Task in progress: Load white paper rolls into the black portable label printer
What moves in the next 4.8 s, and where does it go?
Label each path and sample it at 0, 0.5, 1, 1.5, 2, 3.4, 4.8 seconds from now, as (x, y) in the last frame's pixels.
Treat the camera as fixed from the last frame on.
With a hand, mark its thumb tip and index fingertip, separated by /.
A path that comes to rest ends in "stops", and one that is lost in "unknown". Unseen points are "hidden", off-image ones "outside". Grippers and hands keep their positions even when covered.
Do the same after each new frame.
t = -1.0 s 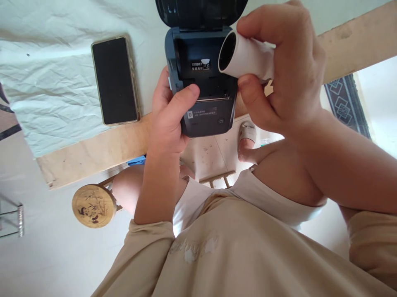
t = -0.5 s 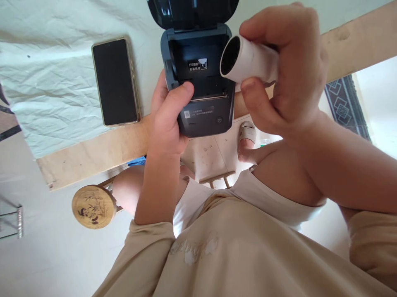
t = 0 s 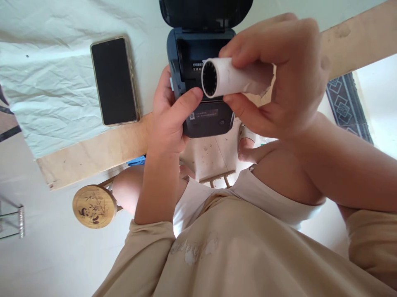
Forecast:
black portable label printer: (202, 78) (210, 85) (212, 85) (213, 86) (206, 77) (205, 79) (200, 79)
white paper roll: (236, 77) (227, 69) (227, 78) (223, 70) (204, 79) (210, 112) (200, 116)
left hand: (195, 84)/(192, 71) (205, 100)/(199, 67) (210, 95)/(200, 70) (202, 87)/(195, 63) (187, 60)/(192, 59) (195, 98)/(185, 65) (163, 68)/(188, 68)
right hand: (227, 107)/(225, 69) (227, 91)/(226, 66) (227, 91)/(218, 71) (236, 68)/(220, 55) (233, 88)/(214, 91) unknown

